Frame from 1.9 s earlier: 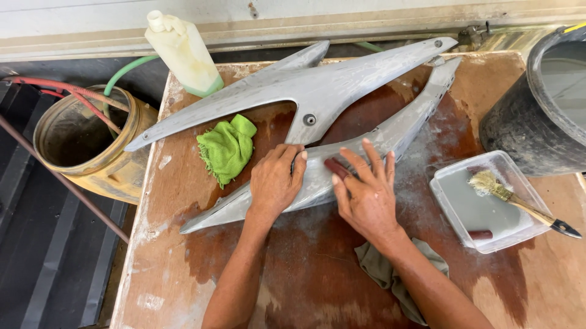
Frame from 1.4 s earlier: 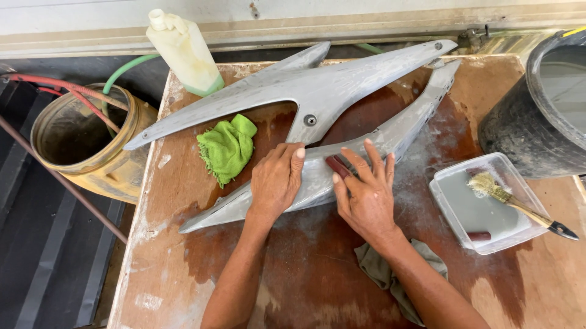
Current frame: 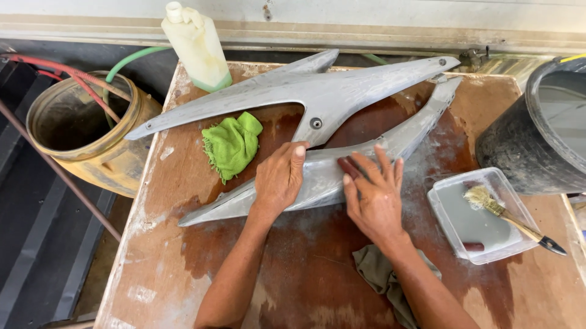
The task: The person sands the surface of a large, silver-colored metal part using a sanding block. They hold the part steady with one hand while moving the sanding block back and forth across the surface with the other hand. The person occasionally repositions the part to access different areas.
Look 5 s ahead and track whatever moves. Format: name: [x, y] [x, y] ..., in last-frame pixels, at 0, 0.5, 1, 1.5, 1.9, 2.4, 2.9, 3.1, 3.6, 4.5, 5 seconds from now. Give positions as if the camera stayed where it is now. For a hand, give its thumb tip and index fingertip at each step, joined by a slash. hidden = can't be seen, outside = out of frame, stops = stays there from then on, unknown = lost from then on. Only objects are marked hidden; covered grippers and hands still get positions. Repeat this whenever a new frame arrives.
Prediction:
dark red sanding block: [350, 169] [345, 181] [337, 192] [338, 196] [349, 192] [361, 186] [375, 174] [362, 182] [353, 180] [370, 164] [373, 162]
right hand: [347, 177]/[348, 178] [341, 189]/[339, 185] [334, 199]/[330, 194] [336, 201]/[334, 197] [346, 197]/[345, 194] [357, 191]/[355, 193] [372, 179]/[371, 183] [359, 187]/[357, 190] [349, 185]/[350, 186] [366, 169]/[367, 177] [370, 167]/[367, 174]

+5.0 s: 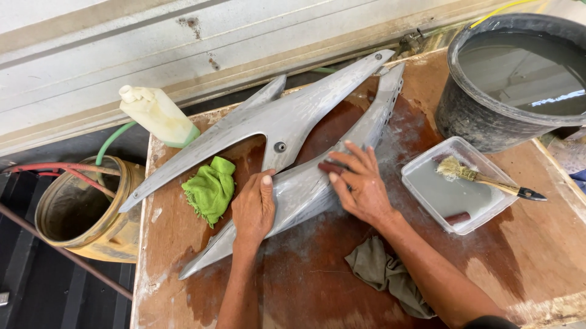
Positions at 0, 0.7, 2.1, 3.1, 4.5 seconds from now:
dark red sanding block: [332, 168] [344, 155] [345, 151] [353, 158] [342, 178]
right hand: [330, 173]/[333, 180] [345, 160]/[347, 171] [343, 154]/[352, 169] [355, 162]/[349, 167] [339, 183]/[337, 185]

